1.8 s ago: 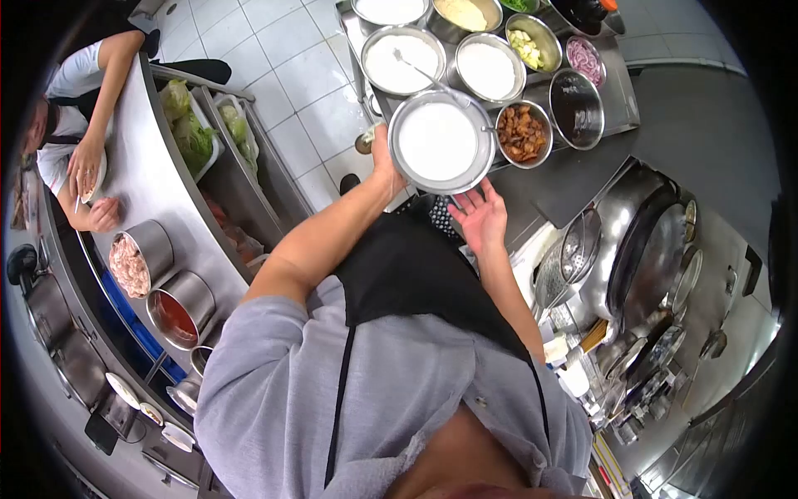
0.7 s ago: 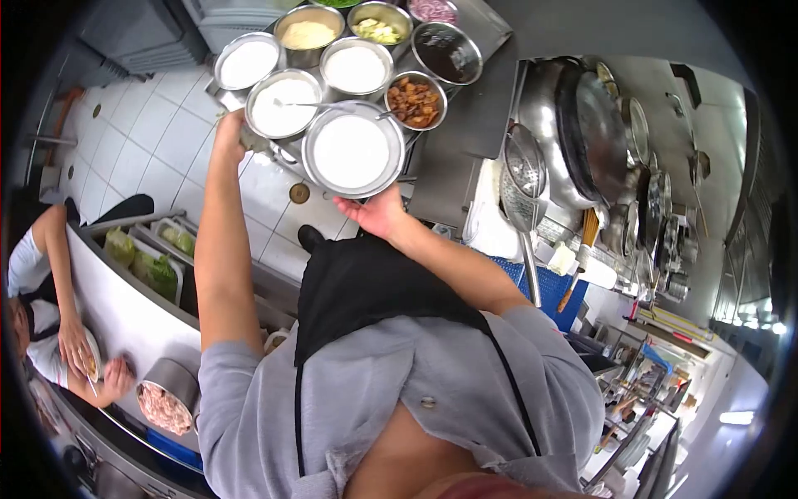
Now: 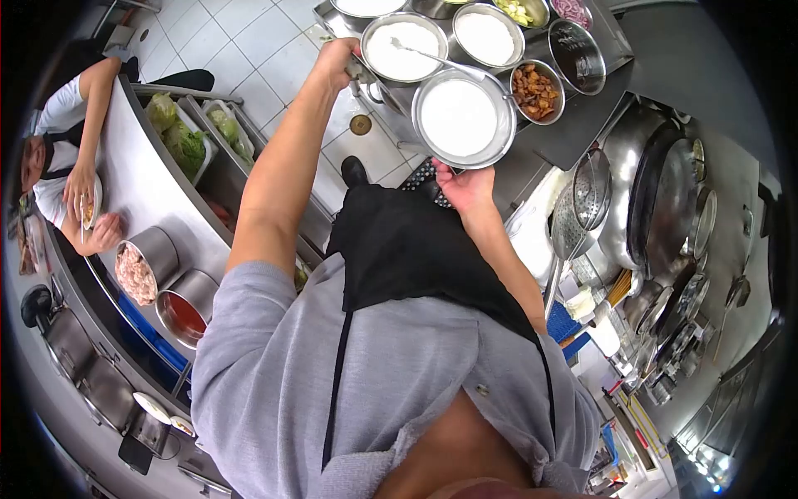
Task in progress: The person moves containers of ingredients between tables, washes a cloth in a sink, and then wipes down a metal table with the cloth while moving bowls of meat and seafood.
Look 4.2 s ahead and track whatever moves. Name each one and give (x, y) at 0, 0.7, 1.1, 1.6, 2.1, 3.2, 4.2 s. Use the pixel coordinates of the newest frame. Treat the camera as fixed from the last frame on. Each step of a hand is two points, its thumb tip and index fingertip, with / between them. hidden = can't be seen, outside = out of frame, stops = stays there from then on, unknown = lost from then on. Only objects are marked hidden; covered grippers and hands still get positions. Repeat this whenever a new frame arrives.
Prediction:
steel ingredient trolley: (484, 56) (491, 90) (486, 105) (478, 112) (477, 116) (466, 127) (473, 115)
pale green cloth: (353, 65) (377, 115) (379, 128) (373, 139) (366, 141) (375, 141) (368, 143)
left hand: (358, 46)/(366, 46) (384, 96)/(382, 90) (380, 109)/(389, 103) (374, 120)/(382, 110) (373, 123)/(385, 115) (379, 124)/(382, 119) (375, 107)/(384, 102)
right hand: (478, 143)/(453, 141) (501, 181)/(487, 176) (503, 195)/(490, 190) (500, 201)/(487, 197) (502, 204)/(483, 201) (485, 204)/(477, 205) (474, 208)/(476, 199)

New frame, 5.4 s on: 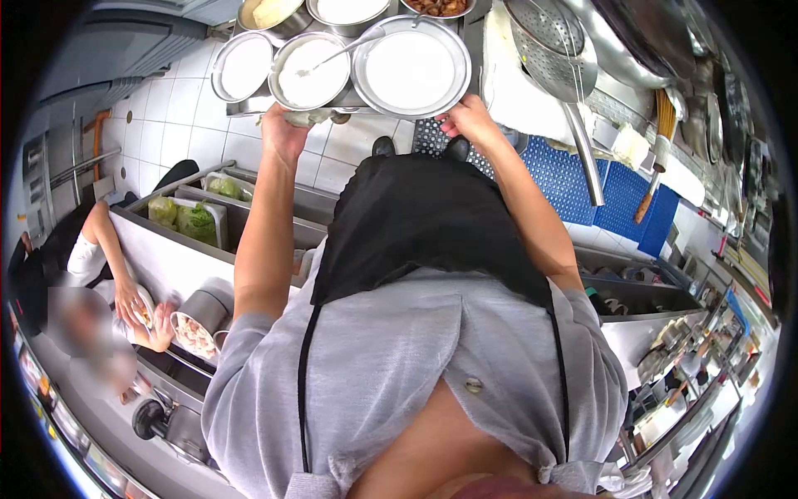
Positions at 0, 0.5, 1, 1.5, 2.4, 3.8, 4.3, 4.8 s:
steel ingredient trolley: (349, 44) (352, 45) (356, 17) (357, 1) stops
pale green cloth: (305, 117) (310, 121) (314, 121) (310, 118) (342, 165) (356, 286) stops
steel pot of dark sauce: (300, 379) (300, 379) (300, 379) (300, 379) (300, 379) (308, 378) (305, 358) (198, 258)
left hand: (288, 100)/(298, 83) (294, 105)/(304, 87) (294, 101)/(304, 88) (297, 98)/(309, 82) (337, 156)/(328, 140) (363, 288)/(341, 282) stops
right hand: (442, 99)/(438, 105) (448, 101)/(443, 105) (449, 100)/(445, 106) (448, 95)/(446, 95) (540, 162)/(519, 136) (294, 351)/(296, 347) (292, 323)/(299, 318) (208, 168)/(208, 169)

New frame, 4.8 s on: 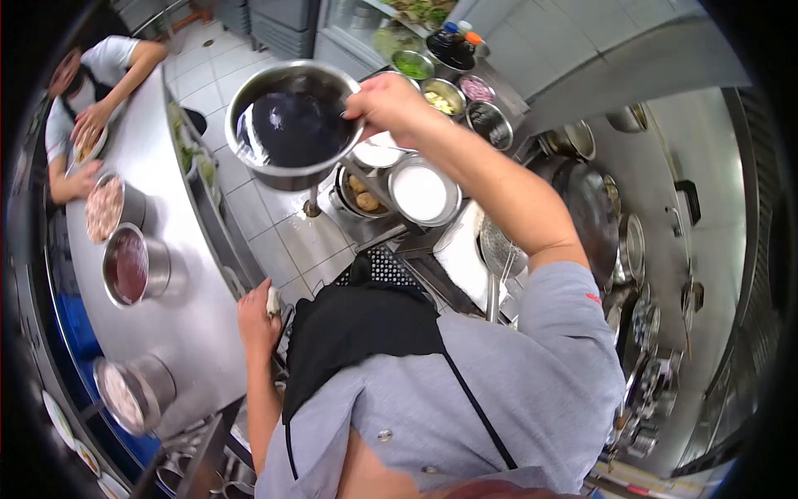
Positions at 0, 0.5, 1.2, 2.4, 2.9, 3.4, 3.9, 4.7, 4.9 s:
steel pot of dark sauce: (294, 125) (508, 47) (522, 88) (512, 106) stops
steel pot of red sauce: (133, 266) (133, 266) (133, 266) (133, 266) (133, 266) (139, 265) (210, 191) (526, 43) (522, 58)
right hand: (346, 109)/(345, 110) (532, 59)/(530, 58) (530, 103)/(529, 105) (503, 88)/(506, 94) (160, 247)/(176, 244) (149, 246)/(151, 245) (236, 170)/(237, 176) (543, 53)/(542, 54) (537, 70)/(537, 71)

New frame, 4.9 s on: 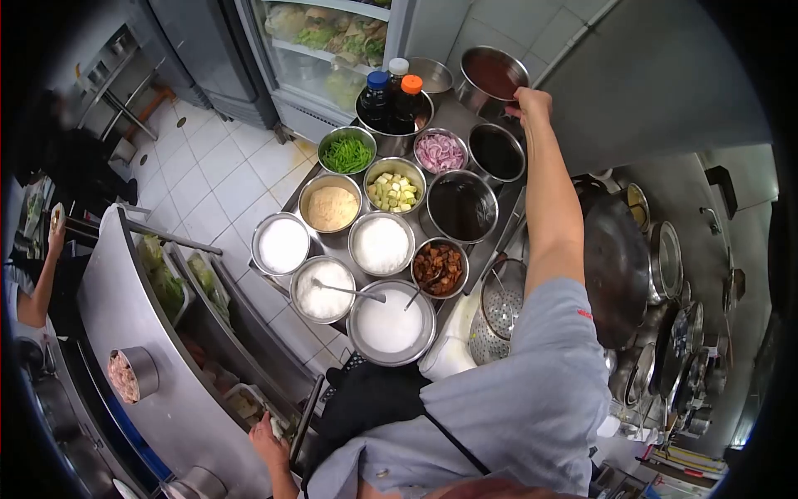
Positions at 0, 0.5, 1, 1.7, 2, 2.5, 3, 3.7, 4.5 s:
pale green cloth: (276, 427) (277, 426) (277, 425) (276, 425) (273, 423) (295, 411) (360, 439) (433, 454) (396, 461)
steel pot of red sauce: (491, 81) (488, 88) (481, 101) stops
left hand: (277, 436)/(267, 414) (278, 432)/(267, 413) (277, 432)/(266, 412) (277, 433)/(264, 410) (275, 433)/(261, 411) (289, 404)/(290, 381) (352, 422)/(366, 418) (437, 451)/(438, 446) (399, 442)/(402, 445)
right hand: (516, 93)/(517, 92) (511, 100)/(511, 100) (503, 111)/(503, 110) (500, 116)/(503, 122) (504, 103)/(509, 109) (321, 416)/(307, 402) (365, 445)/(373, 440) (445, 446)/(443, 443) (404, 477)/(406, 468)

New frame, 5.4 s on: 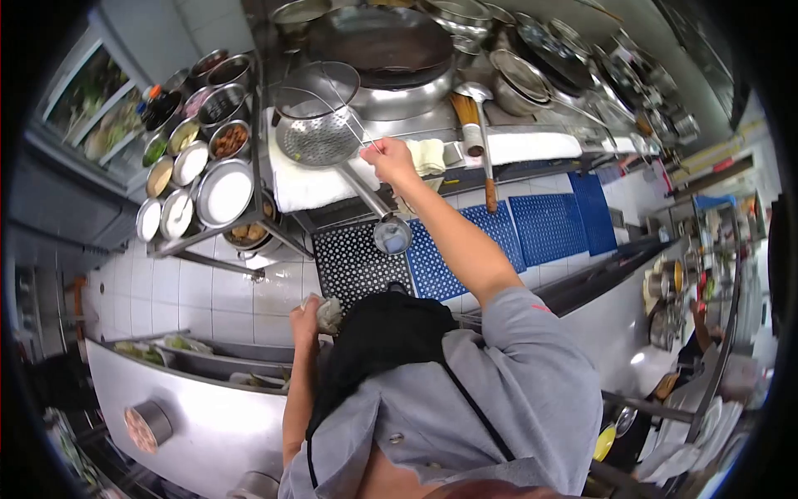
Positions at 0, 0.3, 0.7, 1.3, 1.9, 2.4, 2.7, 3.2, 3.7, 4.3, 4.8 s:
pale green cloth: (328, 316) (356, 284) (382, 243) (301, 277) (344, 272) (360, 248) (372, 240) (360, 259) (357, 252) (350, 254) (356, 257)
wire mesh skimmer: (317, 91) (480, 67) (564, 214) (488, 232) (492, 236) (506, 258) (500, 242) (510, 260) (513, 226) (510, 230) (513, 234)
left hand: (315, 297)/(318, 300) (363, 259)/(344, 235) (367, 208)/(373, 213) (269, 244)/(292, 248) (342, 246)/(341, 257) (365, 223)/(361, 228) (379, 217)/(374, 222) (367, 237)/(359, 243) (371, 234)/(368, 243) (358, 236)/(356, 236) (365, 239)/(361, 241)
right hand: (364, 156)/(370, 153) (518, 194)/(520, 168) (603, 203)/(597, 206) (537, 185)/(520, 195) (520, 180)/(508, 195) (509, 187)/(497, 206) (528, 189)/(512, 204) (508, 189)/(499, 209) (530, 172)/(513, 188) (525, 179)/(509, 196) (523, 181)/(510, 198)

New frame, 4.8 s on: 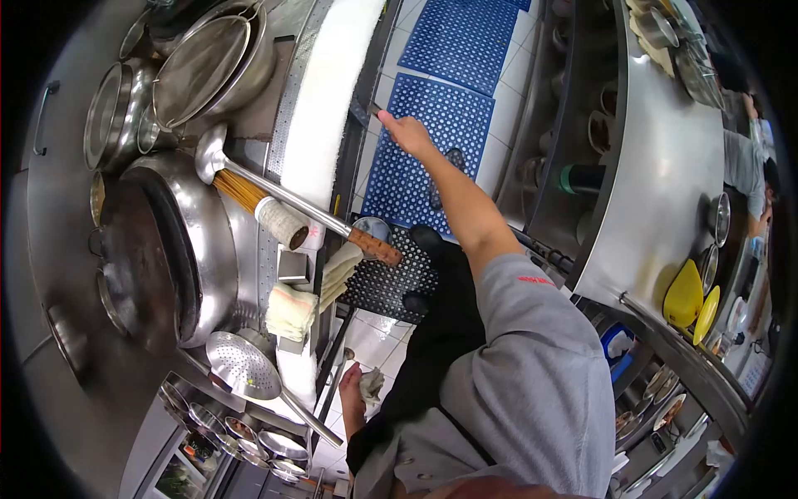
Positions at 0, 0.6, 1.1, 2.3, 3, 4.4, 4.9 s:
pale green cloth: (370, 385) (370, 391) (364, 395) (381, 368) (368, 372) (367, 407) (358, 415)
wire mesh skimmer: (446, 178) (462, 184) (462, 168) (400, 140) hidden hidden hidden
left hand: (359, 369)/(359, 363) (359, 378)/(360, 370) (353, 379)/(353, 372) (369, 377)/(364, 348) (358, 384)/(353, 370) (351, 410)/(345, 393) (351, 400)/(352, 387)
right hand: (379, 115)/(396, 141) (385, 122)/(400, 145) (367, 116)/(384, 134) (402, 316)/(414, 310) (345, 386)/(351, 382) (356, 409)/(351, 401) (343, 423)/(343, 413)

